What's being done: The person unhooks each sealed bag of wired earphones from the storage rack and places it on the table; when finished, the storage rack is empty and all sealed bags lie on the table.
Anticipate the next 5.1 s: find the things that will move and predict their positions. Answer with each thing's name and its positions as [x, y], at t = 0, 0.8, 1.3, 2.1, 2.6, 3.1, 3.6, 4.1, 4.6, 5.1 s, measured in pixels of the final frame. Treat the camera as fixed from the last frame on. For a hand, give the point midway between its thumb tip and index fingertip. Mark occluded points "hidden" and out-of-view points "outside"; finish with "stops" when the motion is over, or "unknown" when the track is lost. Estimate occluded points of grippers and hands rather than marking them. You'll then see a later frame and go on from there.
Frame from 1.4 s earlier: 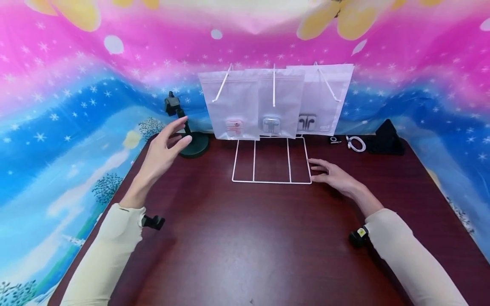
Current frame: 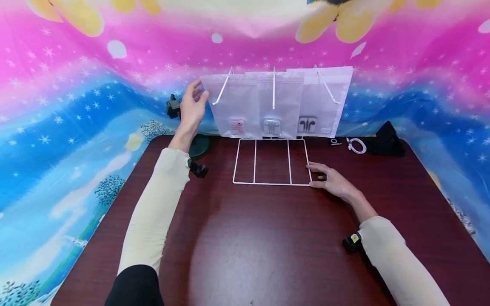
sealed bag with pink earphones: [234, 106] [227, 117] [218, 133] [213, 145] [224, 172] [228, 176] [232, 174] [233, 174] [235, 176] [235, 182]
left hand: [201, 86] [200, 93] [190, 103] [179, 112] [197, 136] [204, 141] [211, 144] [212, 147] [212, 149] [213, 133]

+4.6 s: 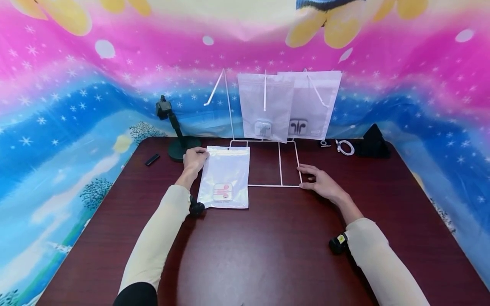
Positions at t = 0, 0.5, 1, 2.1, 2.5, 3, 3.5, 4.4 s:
sealed bag with light blue earphones: [265, 107] [265, 107] [265, 107] [261, 114] [257, 122] [254, 133] [250, 143] [211, 142]
left hand: [203, 151] [204, 134] [223, 108] [239, 92] [239, 95] [240, 101] [234, 110] [172, 100]

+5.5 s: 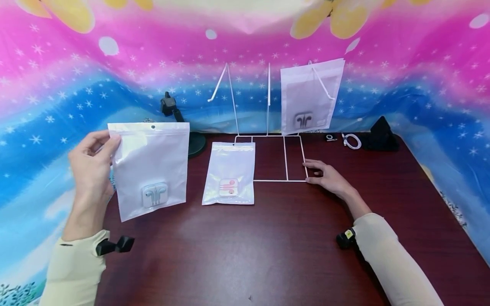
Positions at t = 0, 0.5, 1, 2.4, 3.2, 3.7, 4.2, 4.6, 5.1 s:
sealed bag with light blue earphones: [151, 168] [154, 170] [166, 182] [175, 193] stops
left hand: [116, 133] [122, 137] [139, 151] [150, 164] [155, 151] [199, 130] [226, 134] [230, 143] [231, 149]

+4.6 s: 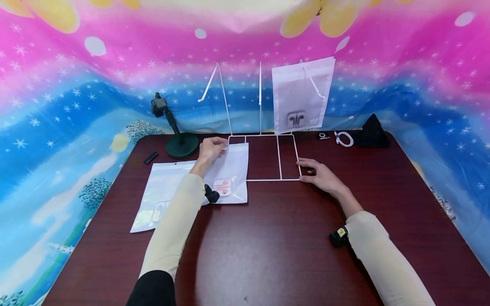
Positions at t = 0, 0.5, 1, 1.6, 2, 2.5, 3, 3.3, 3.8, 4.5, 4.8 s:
sealed bag with black earphones: [301, 97] [301, 97] [301, 97] [301, 97] [301, 97] [301, 97] [303, 98] [303, 99] [308, 111] [317, 126] [320, 132]
right hand: [294, 170] [294, 170] [294, 170] [301, 156] [314, 119] [328, 81] [326, 78] [324, 79] [332, 83] [346, 95] [351, 98]

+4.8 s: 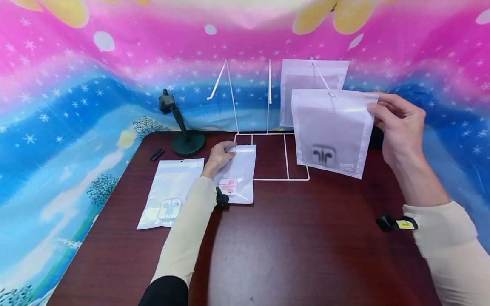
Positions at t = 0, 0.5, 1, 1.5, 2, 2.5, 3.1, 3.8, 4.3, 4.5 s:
sealed bag with black earphones: [332, 133] [333, 139] [309, 166] [304, 169] [298, 175] [296, 176] stops
right hand: [366, 98] [373, 107] [339, 134] [329, 138] [318, 143] [312, 147] [320, 147] [336, 119] [354, 86] [350, 80]

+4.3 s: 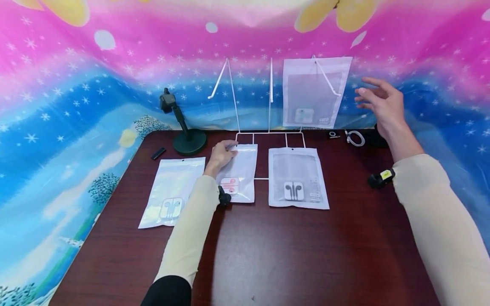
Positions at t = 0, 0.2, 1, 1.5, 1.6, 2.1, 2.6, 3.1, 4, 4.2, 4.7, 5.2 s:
sealed bag with mint green earphones: [314, 93] [314, 93] [317, 100] [324, 114] [324, 116] [329, 128] [338, 134] [362, 146] [375, 176] [372, 179] [364, 181] [360, 181]
right hand: [357, 84] [352, 79] [343, 72] [356, 83] [357, 85] [365, 95] [379, 98] [406, 110] [406, 137] [397, 141] [384, 150] [377, 151]

